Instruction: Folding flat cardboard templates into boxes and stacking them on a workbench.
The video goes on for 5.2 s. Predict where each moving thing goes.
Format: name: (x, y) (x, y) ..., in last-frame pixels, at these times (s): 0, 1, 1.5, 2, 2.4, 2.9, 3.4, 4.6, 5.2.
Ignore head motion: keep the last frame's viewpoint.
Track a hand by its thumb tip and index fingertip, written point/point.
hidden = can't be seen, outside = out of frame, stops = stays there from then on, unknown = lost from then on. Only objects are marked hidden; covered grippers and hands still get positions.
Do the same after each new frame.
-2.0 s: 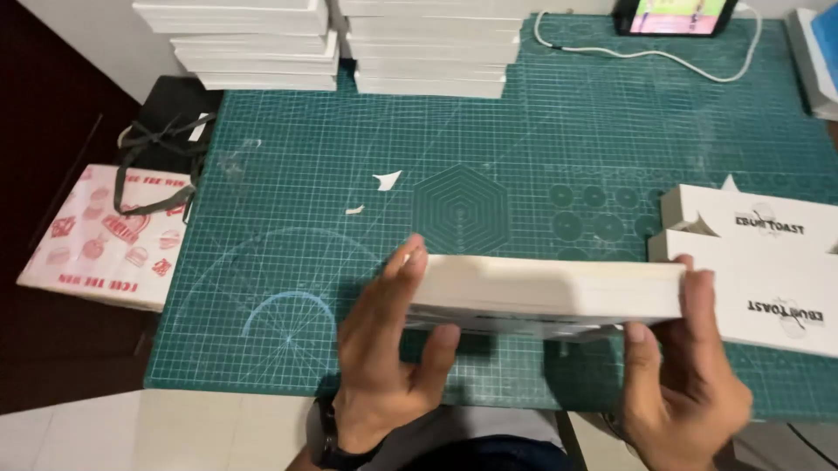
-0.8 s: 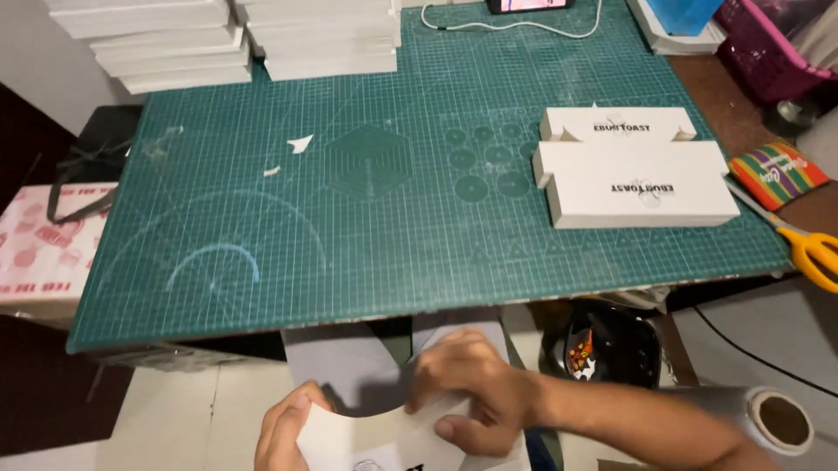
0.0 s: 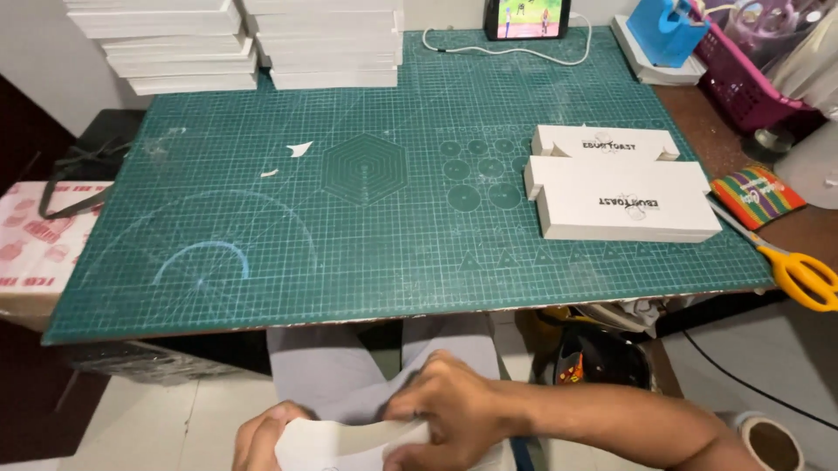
stack of white cardboard box templates: (351, 449) (383, 428) (376, 421) (377, 427) (372, 430) (375, 430) outside outside outside
left hand: (274, 424)/(312, 436) (338, 408)/(325, 452) unknown
right hand: (386, 465)/(405, 437) (398, 432)/(398, 428) (382, 431)/(399, 422) (384, 436)/(394, 427) (369, 431)/(413, 414) (361, 433)/(399, 414) (440, 399)/(419, 376) (411, 464)/(374, 411) outside/(401, 421)

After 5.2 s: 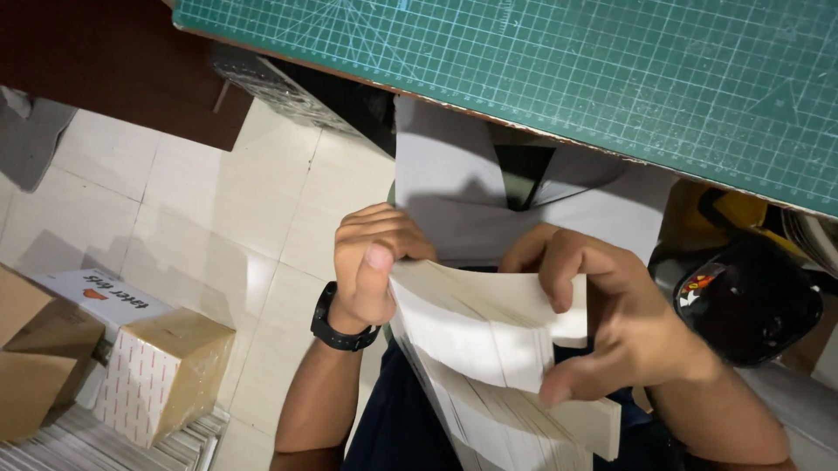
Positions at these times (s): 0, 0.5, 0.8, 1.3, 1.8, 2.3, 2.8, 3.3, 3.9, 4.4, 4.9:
stack of white cardboard box templates: (491, 366) (494, 372) (499, 367) (498, 371) (500, 373) (501, 375) (505, 375) stops
left hand: (379, 244)/(428, 269) (381, 243)/(430, 268) (387, 244)/(435, 271) (388, 244)/(435, 273) (394, 247)/(437, 275) (399, 249)/(438, 276) (400, 249)/(438, 276) (403, 250)/(440, 272) (405, 257)/(442, 275) (414, 266)/(448, 277) (407, 267)/(445, 278)
right hand: (551, 396)/(566, 310) (550, 350)/(564, 287) (551, 388)/(560, 316) (550, 373)/(566, 313) (542, 385)/(563, 314) (554, 349)/(547, 308) (541, 376)/(557, 311) (553, 336)/(552, 302) (540, 380)/(562, 314) (539, 387)/(554, 317) (538, 383)/(550, 319)

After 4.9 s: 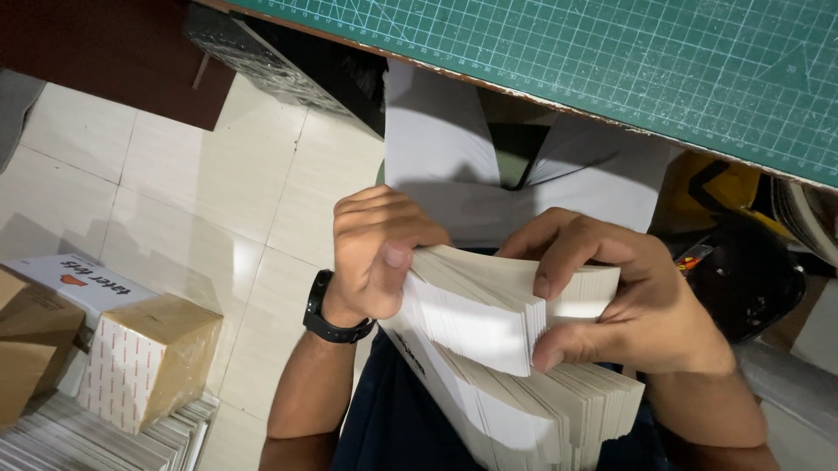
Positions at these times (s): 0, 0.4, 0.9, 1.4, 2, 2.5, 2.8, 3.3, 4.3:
stack of white cardboard box templates: (504, 357) (506, 357) (507, 359) (510, 357) (511, 358) (511, 358) (516, 360) (507, 324) (520, 370)
left hand: (399, 241)/(438, 255) (390, 241)/(440, 255) (399, 252)/(462, 246) (393, 247)/(461, 245) (407, 255)/(465, 245) (401, 251)/(463, 248) (405, 252)/(465, 246) (410, 270)/(471, 257) (415, 263)/(477, 250)
right hand: (537, 363)/(549, 297) (539, 334)/(552, 263) (531, 375)/(550, 298) (534, 365)/(550, 293) (543, 382)/(550, 301) (541, 369)/(550, 298) (540, 364)/(553, 300) (552, 336)/(535, 290) (539, 365)/(566, 305)

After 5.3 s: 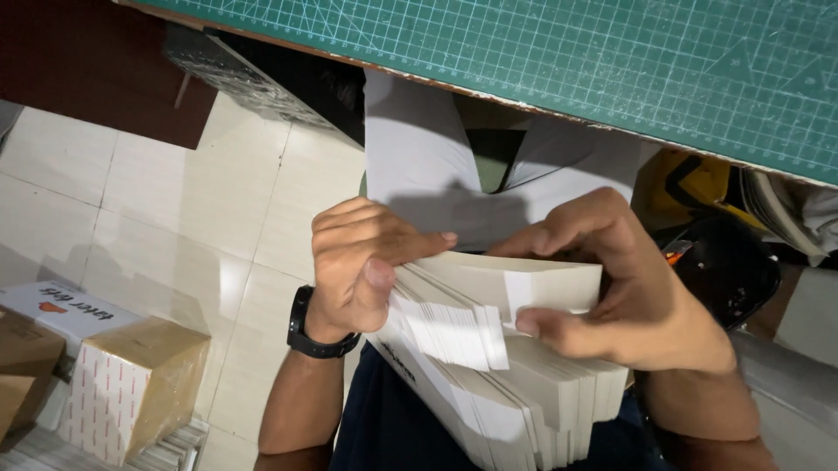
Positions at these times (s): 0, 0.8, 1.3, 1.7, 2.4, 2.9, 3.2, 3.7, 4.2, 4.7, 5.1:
stack of white cardboard box templates: (487, 360) (415, 268) (433, 285) (448, 299) (465, 359) (449, 350) (446, 345) (453, 338) (450, 342) stops
smaller stack of white cardboard box templates: hidden (562, 326) outside outside (603, 26) stops
right hand: (523, 318)/(527, 264) (529, 276)/(513, 250) outside outside (520, 344)/(484, 270) (501, 346)/(466, 273) (496, 344)/(461, 276) (505, 340)/(501, 283) (493, 346)/(504, 281) (498, 316)/(498, 271) (497, 350)/(500, 274)

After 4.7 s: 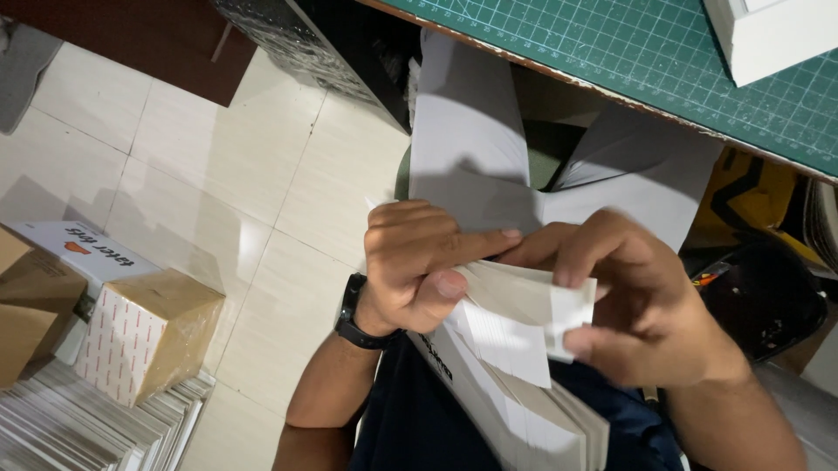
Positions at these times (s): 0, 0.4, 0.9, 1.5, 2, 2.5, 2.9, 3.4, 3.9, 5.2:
stack of white cardboard box templates: (508, 364) (508, 365) (510, 363) (515, 363) (516, 366) (516, 368) (518, 367) (514, 366) (521, 367) (578, 382)
left hand: (457, 279)/(510, 235) (464, 280)/(514, 232) (459, 277)/(510, 229) (463, 278)/(512, 230) (464, 280)/(513, 232) (471, 284)/(520, 232) (472, 283)/(521, 232) (479, 283)/(524, 232) (482, 283)/(527, 230) (588, 282)/(646, 251)
right hand: (565, 342)/(569, 292) (558, 379)/(569, 296) (558, 371)/(567, 294) (566, 368)/(572, 295) (568, 357)/(571, 294) (564, 382)/(568, 308) (567, 341)/(568, 291) (557, 373)/(568, 308) (569, 344)/(584, 291) (630, 365)/(693, 334)

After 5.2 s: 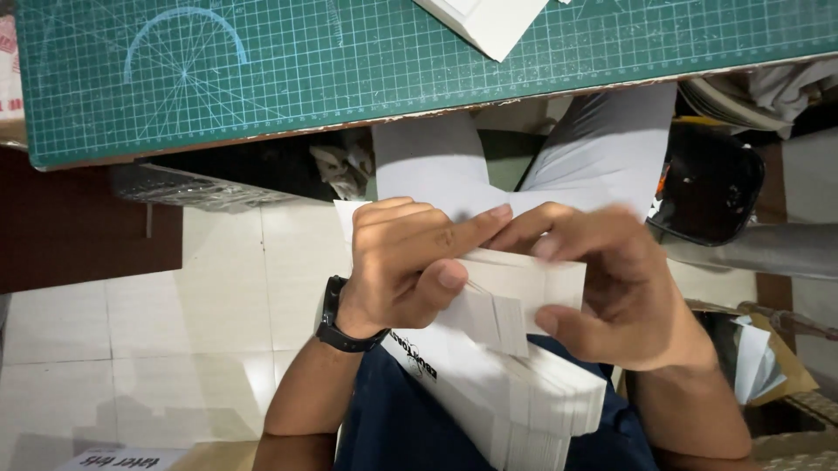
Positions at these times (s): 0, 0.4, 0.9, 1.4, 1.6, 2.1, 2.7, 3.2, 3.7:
stack of white cardboard box templates: (498, 351) (495, 369) (493, 376) (493, 382) stops
left hand: (453, 269)/(501, 216) (465, 284)/(513, 235) (454, 297)/(502, 241) (463, 302)/(507, 248) (458, 302)/(505, 248) (459, 299)/(503, 243) (460, 302)/(504, 247) stops
right hand: (536, 313)/(550, 264) (537, 363)/(558, 305) (528, 349)/(550, 298) (527, 374)/(544, 310) (525, 371)/(541, 310) (526, 337)/(543, 297) (515, 366)/(533, 313) (512, 347)/(537, 310) (524, 328)/(523, 295)

